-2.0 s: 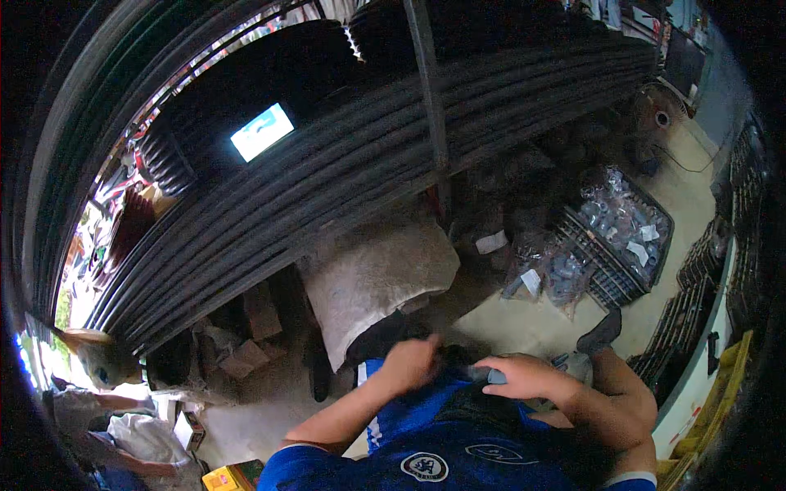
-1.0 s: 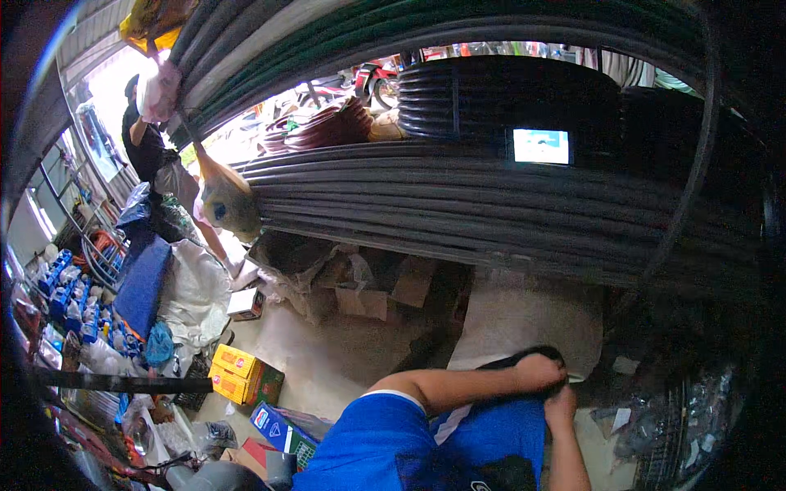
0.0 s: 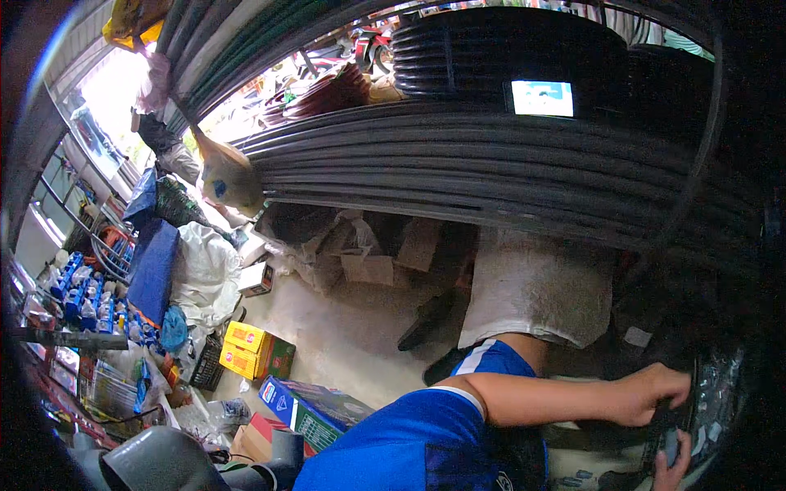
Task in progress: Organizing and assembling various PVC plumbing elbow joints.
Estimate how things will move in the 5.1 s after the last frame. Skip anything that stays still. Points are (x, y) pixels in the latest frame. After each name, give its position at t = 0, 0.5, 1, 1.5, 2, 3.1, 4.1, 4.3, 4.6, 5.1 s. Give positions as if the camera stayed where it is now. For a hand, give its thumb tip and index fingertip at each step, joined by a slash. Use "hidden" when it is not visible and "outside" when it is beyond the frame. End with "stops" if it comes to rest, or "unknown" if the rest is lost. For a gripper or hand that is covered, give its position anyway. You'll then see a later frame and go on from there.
black cloth: (663, 417) (658, 423) (634, 434) (605, 438) (638, 425) (625, 404) (626, 420) (620, 431) (617, 425) (606, 426)
gray PVC elbow: (671, 446) (654, 450) (638, 451) (627, 453) (651, 445) (641, 419) (625, 443) (623, 450) (622, 447) (639, 442)
left hand: (664, 418)/(672, 404) (655, 421)/(670, 410) (624, 436)/(674, 410) (610, 439)/(653, 431) (632, 425)/(655, 419) (630, 398)/(637, 388) (620, 422)/(636, 406) (615, 435)/(635, 419) (616, 428)/(629, 427) (594, 424)/(614, 409)
right hand: (660, 454)/(675, 434) (654, 441)/(671, 432) (634, 452)/(647, 440) (632, 448)/(620, 443) (647, 443)/(660, 426) (630, 428)/(638, 422) (622, 442)/(628, 438) (627, 445)/(626, 440) (621, 452)/(629, 444) (651, 441)/(654, 433)

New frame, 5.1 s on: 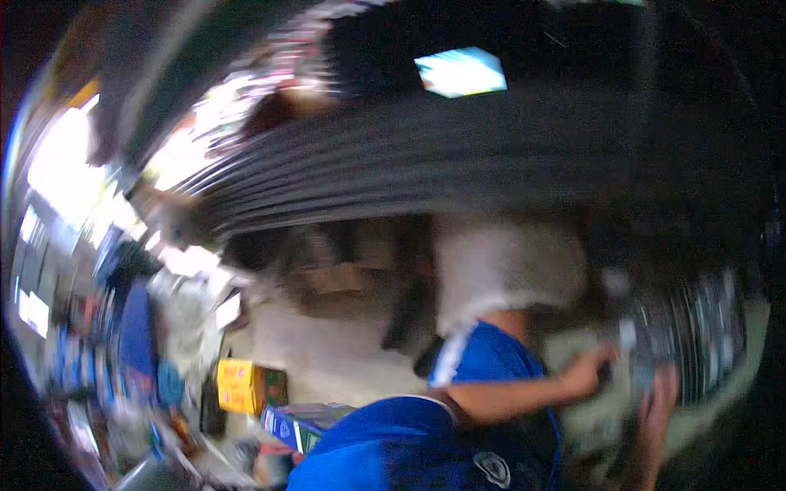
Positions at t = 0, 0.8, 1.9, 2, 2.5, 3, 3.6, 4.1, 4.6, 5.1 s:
black cloth: (603, 369) (592, 389) (603, 380) (597, 365) (602, 357) (605, 356) (611, 376) (617, 380) (618, 362) (621, 359)
gray PVC elbow: (643, 374) (655, 291) hidden hidden hidden hidden hidden hidden hidden hidden
gray PVC elbow: hidden (624, 396) (624, 396) (625, 392) (629, 371) (631, 350) (637, 376) (636, 394) (639, 369) (629, 381)
left hand: (590, 371)/(606, 351) (596, 390)/(594, 388) (606, 384)/(607, 385) (596, 372)/(601, 368) (602, 364)/(609, 339) (609, 362)/(612, 349) (621, 380)/(619, 377) (623, 390)/(622, 385) (625, 367)/(625, 365) (624, 366)/(623, 361)
right hand: (656, 370)/(656, 361) (653, 287)/(662, 279) (625, 357)/(638, 347) (612, 382)/(625, 378) (593, 346)/(600, 342) (634, 358)/(641, 346) (632, 382)/(641, 370) (640, 385)/(636, 377) (640, 380)/(647, 364) (635, 381)/(640, 366)

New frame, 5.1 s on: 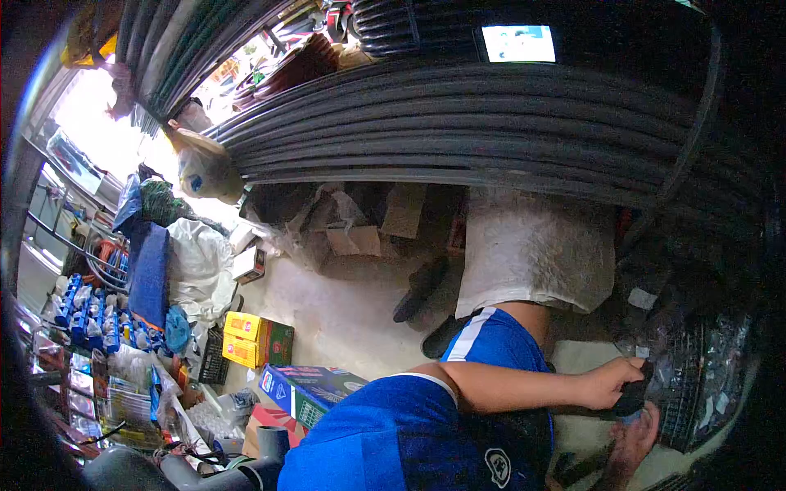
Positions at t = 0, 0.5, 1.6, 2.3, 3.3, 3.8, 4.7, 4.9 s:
black cloth: (632, 393) (642, 395) (613, 378) (619, 326) (633, 388) (648, 362) (597, 364) (600, 323)
gray PVC elbow: (631, 417) (641, 424) (686, 345) hidden hidden hidden hidden hidden
gray PVC elbow: (596, 437) (596, 437) (596, 437) (576, 442) (616, 419) (651, 393) (633, 398) (679, 330)
left hand: (633, 401)/(634, 396) (652, 398)/(660, 378) (625, 378)/(622, 377) (631, 313)/(634, 316) (628, 395)/(638, 381) (657, 358)/(660, 362) (623, 369)/(627, 361) (602, 312)/(607, 309)
right hand: (637, 418)/(645, 403) (636, 423)/(647, 411) (680, 358)/(692, 354) (592, 428)/(606, 430) (639, 401)/(634, 397) (638, 413)/(665, 384) (642, 400)/(652, 386) (679, 347)/(689, 335)

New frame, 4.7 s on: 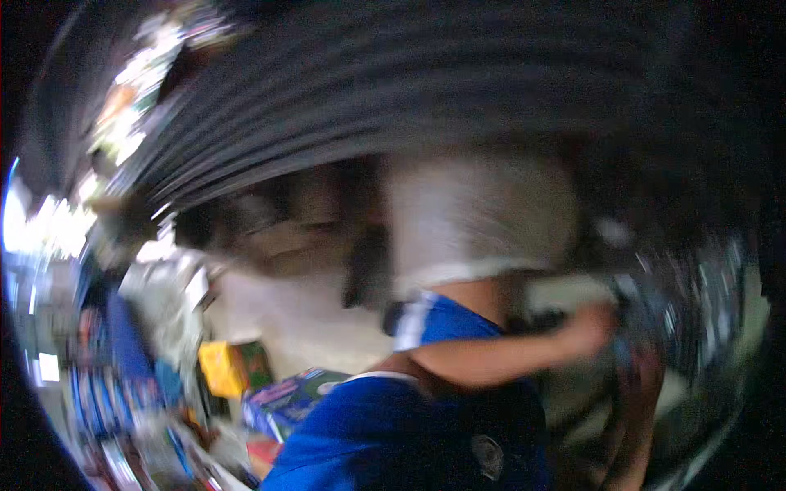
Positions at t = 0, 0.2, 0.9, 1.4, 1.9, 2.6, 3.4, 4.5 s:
black cloth: (577, 322) (574, 279) (589, 255) (592, 274) (628, 346) (648, 322) (600, 323) (597, 283)
gray PVC elbow: (624, 354) (669, 272) hidden hidden hidden hidden hidden hidden
gray PVC elbow: (605, 351) (605, 351) (605, 351) (610, 328) (641, 383) (658, 379) (625, 343) hidden
left hand: (608, 326)/(611, 315) (574, 266)/(580, 262) (585, 237)/(597, 235) (585, 248)/(602, 254) (638, 343)/(638, 348) (647, 315)/(658, 324) (598, 322)/(597, 318) (607, 290)/(597, 278)
right hand: (634, 360)/(643, 342) (668, 293)/(679, 280) (635, 311)/(648, 303) (597, 326)/(612, 319) (627, 387)/(641, 373) (641, 368)/(660, 354) (616, 348)/(617, 330) (535, 365)/(541, 361)

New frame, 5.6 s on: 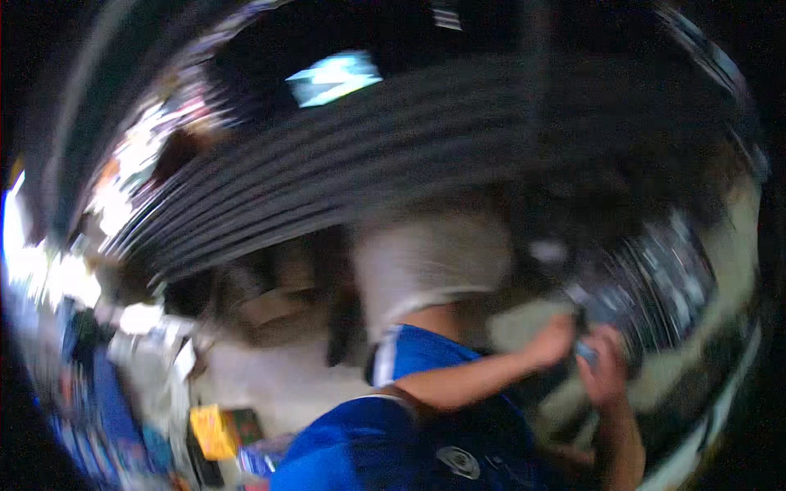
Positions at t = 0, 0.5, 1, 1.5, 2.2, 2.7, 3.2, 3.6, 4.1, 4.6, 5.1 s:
black cloth: (578, 327) (599, 316) (594, 291) (602, 320) (564, 310) (536, 281) (527, 272) (517, 270) (591, 314) (586, 305) (623, 291)
gray PVC elbow: (586, 352) (611, 336) (625, 320) (615, 343) (570, 339) (613, 241) hidden hidden hidden hidden hidden
gray PVC elbow: hidden hidden hidden hidden hidden hidden hidden (585, 306) (600, 337) (586, 288) hidden
left hand: (568, 331)/(568, 327) (604, 314)/(603, 306) (602, 282)/(608, 277) (609, 319)/(613, 321) (563, 315)/(566, 303) (542, 283)/(544, 278) (533, 271)/(531, 269) (526, 263)/(527, 253) (598, 306)/(601, 314) (591, 274)/(587, 255) (597, 310)/(599, 275)
right hand: (583, 360)/(591, 342) (603, 343)/(615, 325) (615, 353)/(622, 330) (607, 352)/(618, 328) (573, 344)/(579, 335) (606, 242)/(613, 237) (520, 388)/(526, 383) (581, 309)/(593, 295) (592, 349)/(607, 335) (588, 323)/(592, 311) (627, 320)/(654, 304)

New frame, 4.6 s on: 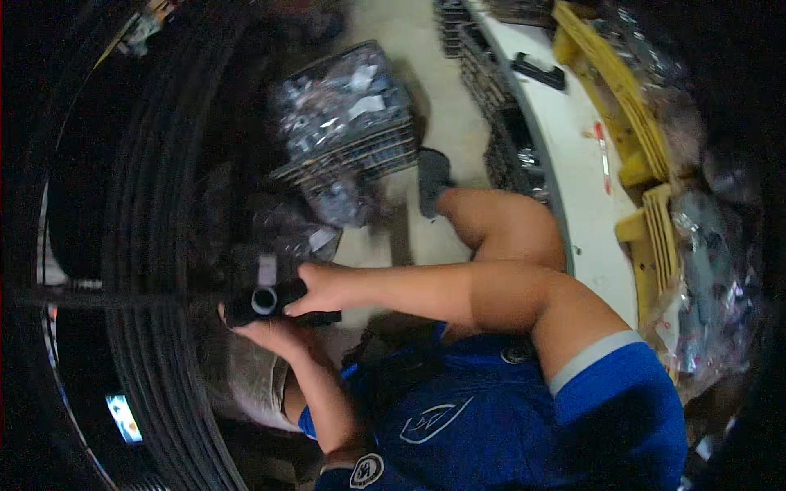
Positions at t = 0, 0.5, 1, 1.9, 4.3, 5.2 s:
black cloth: (280, 301) (261, 270) (277, 239) (298, 276) (346, 334) (371, 327)
gray PVC elbow: (264, 300) hidden hidden (266, 320) hidden hidden
clear bag of gray PVC fittings: (317, 113) (317, 113) (317, 113) (317, 113) (324, 113) (292, 107)
left hand: (244, 303)/(235, 294) (289, 285)/(262, 272) (288, 279)/(273, 261) (274, 320)/(259, 308) (366, 339)/(357, 318) (368, 324)/(367, 318)
right hand: (290, 309)/(296, 283) (269, 292)/(269, 239) (269, 256)/(270, 224) (268, 294)/(235, 243) (324, 105)/(330, 94) (275, 83)/(276, 78)

